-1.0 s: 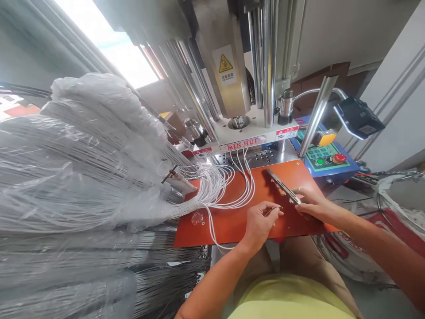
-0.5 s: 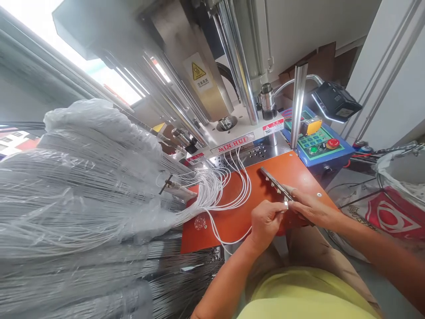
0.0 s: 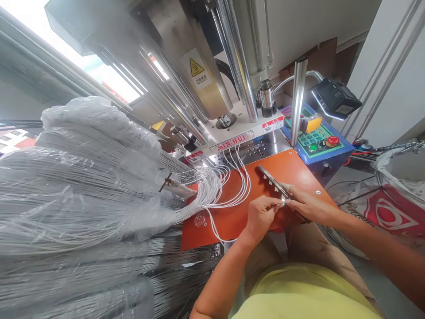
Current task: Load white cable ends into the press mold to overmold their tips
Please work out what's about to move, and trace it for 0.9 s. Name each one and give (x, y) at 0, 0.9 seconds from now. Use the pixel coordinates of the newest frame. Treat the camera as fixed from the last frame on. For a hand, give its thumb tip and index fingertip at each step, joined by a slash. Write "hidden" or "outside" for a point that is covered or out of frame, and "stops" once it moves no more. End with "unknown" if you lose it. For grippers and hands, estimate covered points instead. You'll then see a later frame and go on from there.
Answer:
single white cable: (223, 241) (249, 247)
left hand: (280, 206)/(285, 203) (263, 197)/(260, 195)

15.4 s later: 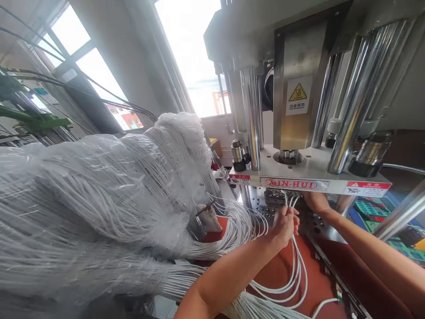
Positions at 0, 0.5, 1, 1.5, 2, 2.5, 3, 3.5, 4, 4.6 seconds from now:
metal cable fixture bar: hidden (330, 224) (350, 240) (330, 235) (330, 233) (336, 245) stops
small bunch of white cables: (295, 257) (234, 213) hidden hidden hidden hidden hidden hidden hidden hidden
single white cable: (305, 275) (304, 257) (304, 257) (301, 258) (302, 266) (316, 299) (317, 305) (309, 296) (305, 285) (304, 285)
left hand: (291, 205)/(293, 214) (218, 189)/(223, 192) unknown

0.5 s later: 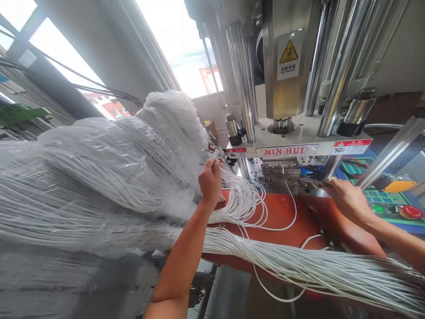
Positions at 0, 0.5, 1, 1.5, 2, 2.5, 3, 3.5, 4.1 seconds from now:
metal cable fixture bar: (317, 184) (334, 195) (317, 193) (316, 190) (321, 198) stops
single white cable: (294, 213) (294, 213) (293, 215) (293, 219) (302, 237) (303, 241) (297, 235) (294, 229) (293, 229)
right hand: (327, 186)/(328, 188) (367, 203)/(369, 208) (333, 202)/(333, 200) (326, 192)/(319, 190) (317, 212)/(316, 219) (316, 235)/(308, 237) (319, 243)/(314, 242) (319, 257)/(324, 269) (315, 270)/(323, 281)

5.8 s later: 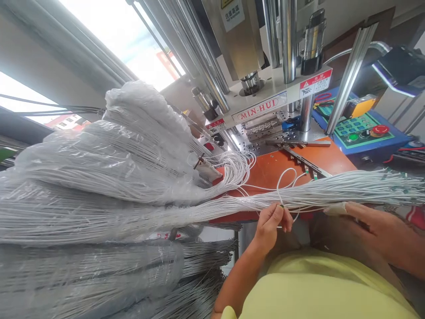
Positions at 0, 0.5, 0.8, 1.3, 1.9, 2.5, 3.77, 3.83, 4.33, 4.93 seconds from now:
single white cable: (288, 170) (290, 186) (294, 184) (295, 175) (285, 165) (283, 163) (281, 164) (282, 164) (286, 166) (296, 179)
left hand: (281, 206)/(287, 223) (266, 203)/(277, 228) (274, 201)/(274, 204) (274, 199)/(277, 209) (279, 204)/(284, 208) (276, 203)/(281, 203) (279, 206)/(286, 206) (279, 207)/(285, 207) (279, 204)/(283, 206) (276, 202)/(276, 209)

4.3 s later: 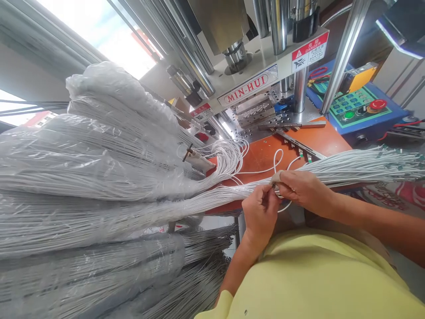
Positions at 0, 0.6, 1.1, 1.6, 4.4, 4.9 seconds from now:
metal cable fixture bar: (299, 145) (299, 145) (299, 145) (299, 145) (282, 142) (285, 141)
single white cable: (278, 152) (289, 164) (294, 163) (295, 161) (255, 162) (255, 162)
long bundle of white cables: (292, 178) (292, 178) (292, 178) (292, 178) (283, 181) (284, 182)
left hand: (272, 191)/(276, 193) (267, 190)/(268, 197) (276, 194)/(276, 201) (274, 188)/(274, 195) (284, 200)/(273, 177) (275, 192)/(269, 182)
right hand: (280, 184)/(285, 192) (299, 190)/(292, 182) (281, 190)/(270, 180) (281, 184)/(272, 166) (309, 157)/(293, 145) (307, 151)/(304, 152)

